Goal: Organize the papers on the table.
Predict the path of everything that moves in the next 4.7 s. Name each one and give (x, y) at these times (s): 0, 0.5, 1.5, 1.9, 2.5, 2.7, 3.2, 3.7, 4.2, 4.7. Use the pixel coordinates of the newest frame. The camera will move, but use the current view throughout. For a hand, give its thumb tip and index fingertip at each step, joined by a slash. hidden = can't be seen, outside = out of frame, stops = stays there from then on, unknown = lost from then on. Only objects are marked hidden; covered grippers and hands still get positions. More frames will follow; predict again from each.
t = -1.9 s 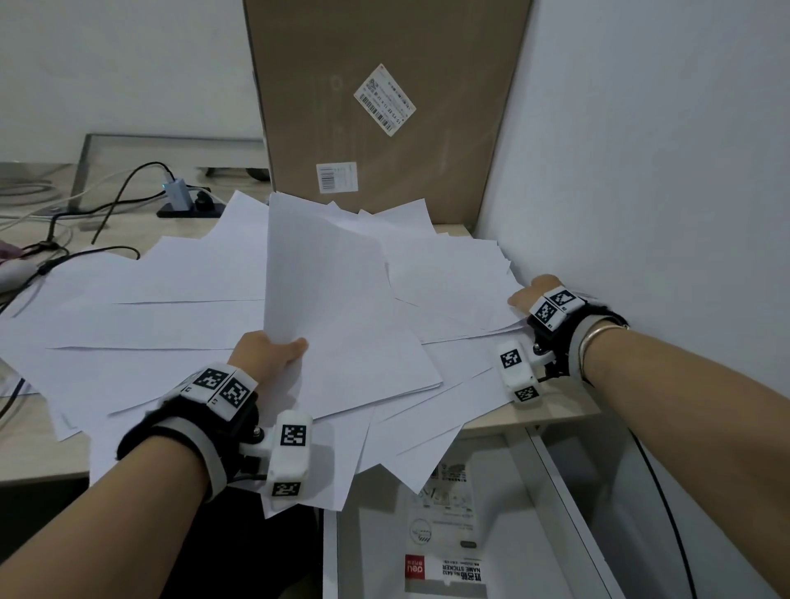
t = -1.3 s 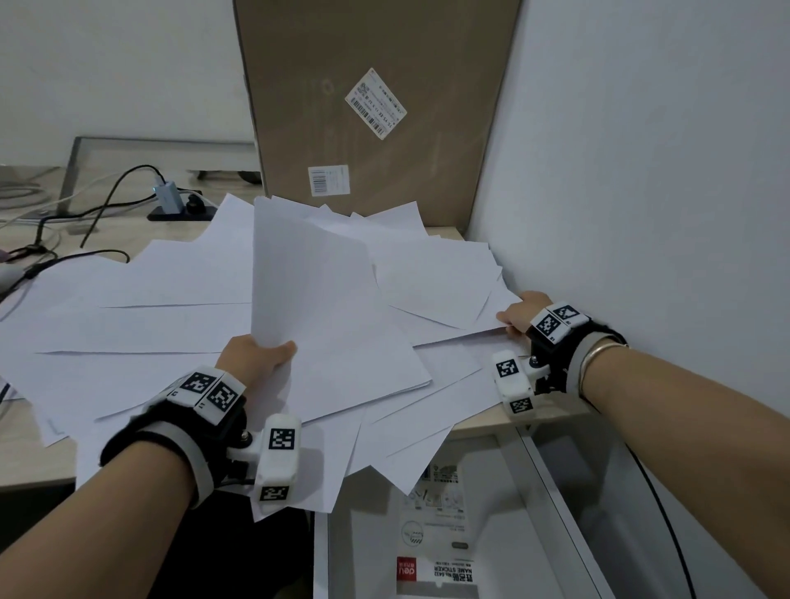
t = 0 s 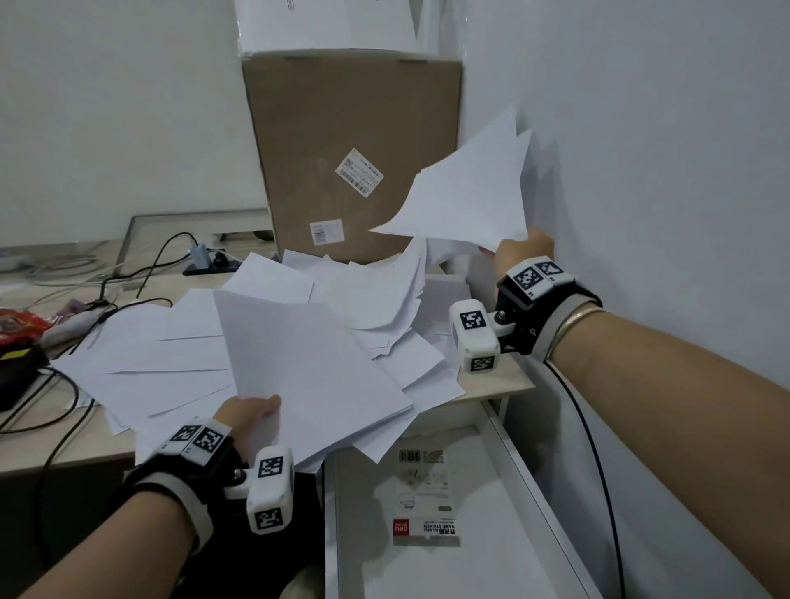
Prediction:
stack of white paper: (309, 373) (330, 374) (341, 382) (332, 373) (317, 394) (317, 394) (336, 327) (382, 290) (374, 284) (379, 316)
few white paper sheets: (446, 219) (451, 157) (376, 349) (456, 249) (353, 345) (363, 356) hidden hidden hidden hidden
left hand: (280, 401)/(270, 410) (301, 398)/(297, 408) (306, 411)/(299, 416) (307, 402)/(293, 413) (318, 365)/(327, 393) (316, 354)/(338, 382) (336, 376)/(343, 383) (278, 331)/(229, 348) (270, 288)/(265, 279) (319, 362)/(304, 348)

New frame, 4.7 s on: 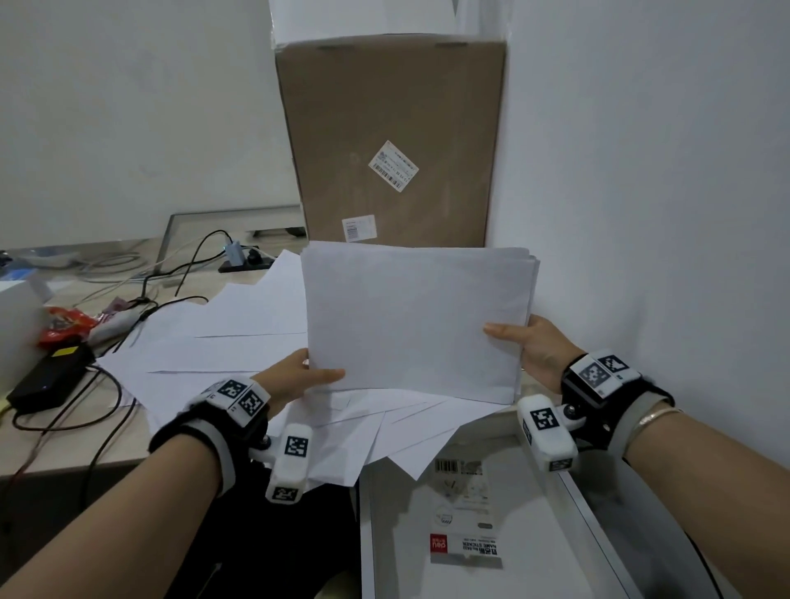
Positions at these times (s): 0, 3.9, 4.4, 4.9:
stack of white paper: (417, 321) (339, 368) (333, 392) (365, 399)
few white paper sheets: hidden (509, 228) (493, 242) (475, 258)
left hand: (354, 369)/(337, 353) (304, 406)/(306, 401) (300, 442)/(304, 432) (312, 415)/(324, 426)
right hand: (482, 326)/(480, 310) (582, 251)/(576, 252) unknown

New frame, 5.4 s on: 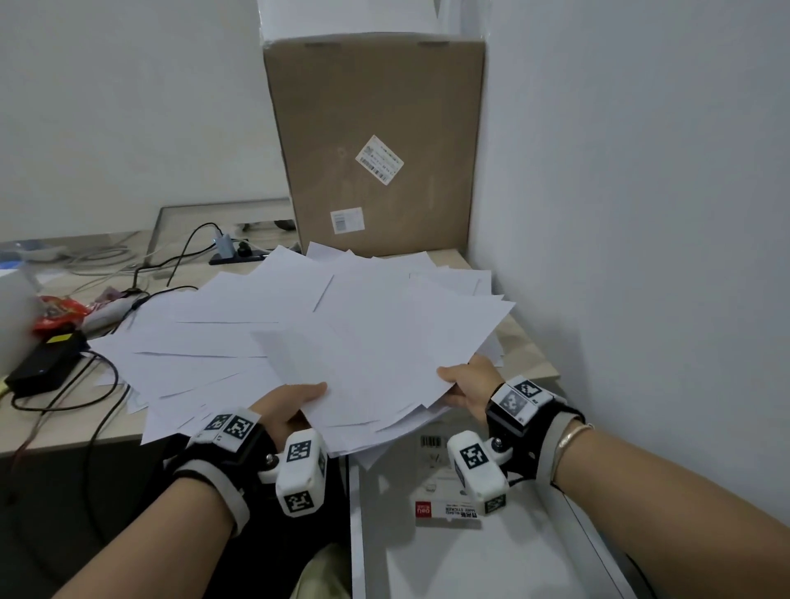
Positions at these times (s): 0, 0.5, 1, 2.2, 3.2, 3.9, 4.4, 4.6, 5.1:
stack of white paper: (364, 377) (353, 365) (350, 373) (366, 361) (381, 196) (379, 258) (378, 263) (379, 267) (368, 263)
few white paper sheets: (413, 340) (452, 281) (456, 264) hidden hidden hidden hidden hidden hidden
left hand: (326, 393)/(334, 401) (318, 398)/(317, 397) (323, 396)/(326, 403) (334, 396)/(324, 410) (339, 276)/(329, 269) (327, 187)/(321, 182) (340, 253)/(342, 243) (346, 274)/(349, 260) (356, 270)/(349, 257)
right hand: (441, 377)/(436, 365) (490, 332)/(486, 333) (473, 314)/(470, 309) (446, 351)/(460, 341) (417, 240)/(423, 238) (420, 198)/(441, 187) (411, 240)/(424, 226) (417, 247)/(415, 244) (396, 275)/(399, 260)

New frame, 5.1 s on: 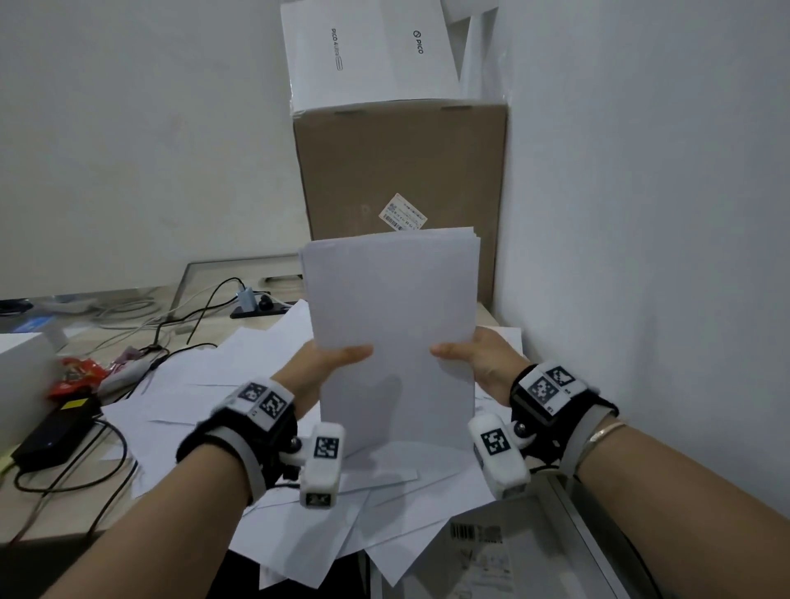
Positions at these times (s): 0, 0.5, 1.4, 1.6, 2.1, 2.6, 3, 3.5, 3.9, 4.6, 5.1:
stack of white paper: (394, 336) (387, 342) (373, 391) (367, 394) (367, 395) (356, 403) (357, 423) (336, 386) (331, 391) (320, 399) (368, 426)
white paper sheet: hidden hidden (486, 356) (471, 355) (466, 341) (513, 290) (402, 378) hidden hidden hidden hidden
few white paper sheets: hidden hidden hidden hidden hidden hidden hidden (438, 370) (432, 359) (453, 306) (461, 311)
left hand: (382, 348)/(374, 327) (371, 383)/(367, 362) (345, 421)/(329, 428) (343, 424)/(323, 432) (342, 426)/(327, 431) (334, 427)/(319, 436) (327, 387)/(337, 430) (302, 429)/(293, 427) (293, 427)/(284, 426) (293, 429)/(284, 429) (332, 452)/(334, 454)
right hand: (424, 350)/(426, 329) (426, 376)/(428, 355) (485, 375)/(496, 369) (475, 367)/(485, 373) (476, 362)/(477, 376) (514, 345)/(520, 343) (404, 429)/(400, 416) (449, 370)/(454, 387) (432, 376)/(446, 375) (509, 340)/(508, 337) (501, 356)/(504, 355)

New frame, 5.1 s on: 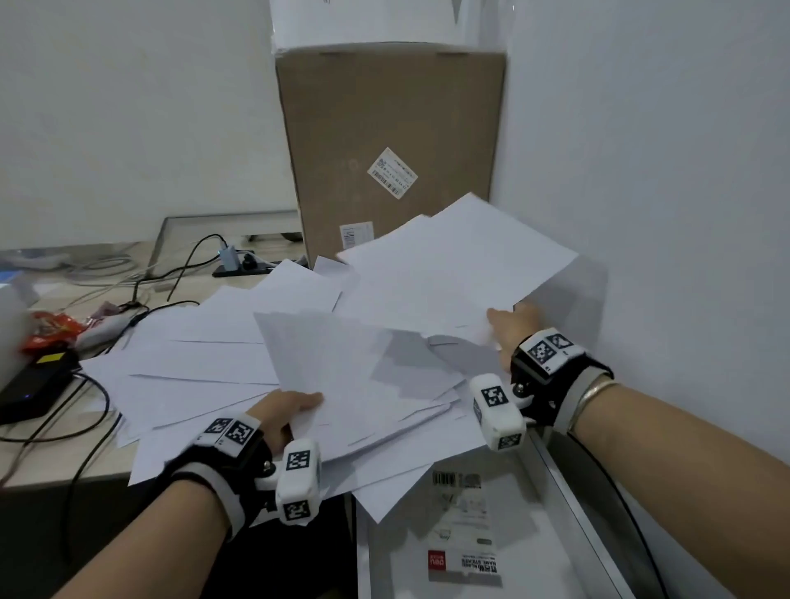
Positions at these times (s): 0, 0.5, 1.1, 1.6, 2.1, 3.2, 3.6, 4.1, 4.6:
stack of white paper: (355, 380) (373, 391) (369, 393) (360, 371) (376, 394) (379, 261) (375, 265) (373, 269) (366, 274)
few white paper sheets: (451, 269) (392, 359) (381, 360) hidden hidden hidden hidden hidden hidden
left hand: (319, 404)/(322, 406) (346, 418)/(344, 424) (345, 415)/(346, 432) (340, 409)/(329, 430) (349, 388)/(336, 410) (341, 279)/(334, 264) (324, 206)/(324, 194) (344, 300)/(337, 288) (342, 315)/(333, 303)
right hand: (488, 314)/(491, 313) (441, 382)/(443, 374) (479, 359)/(479, 362) (437, 358)/(453, 342) (446, 363)/(456, 361) (414, 269)/(427, 268) (412, 214)/(417, 224) (409, 276)/(408, 276) (408, 279)/(412, 287)

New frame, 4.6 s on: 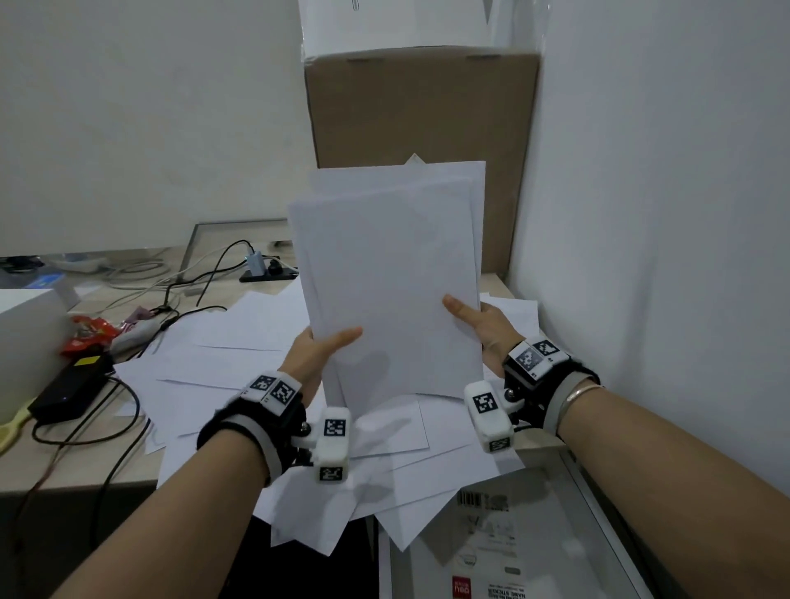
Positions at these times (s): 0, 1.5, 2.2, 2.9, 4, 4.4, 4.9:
stack of white paper: (393, 287) (399, 299) (395, 290) (408, 349) (408, 342) (418, 298) (376, 337)
left hand: (368, 330)/(357, 315) (372, 309)/(367, 298) (358, 314)/(366, 320) (338, 337)/(332, 325) (344, 372)/(337, 357) (376, 334)/(373, 350) (371, 377)/(369, 365)
right hand: (437, 294)/(438, 299) (436, 326)/(439, 302) (466, 327)/(465, 315) (484, 343)/(480, 335) (474, 369)/(478, 361) (463, 352)/(460, 347) (475, 351)/(470, 353)

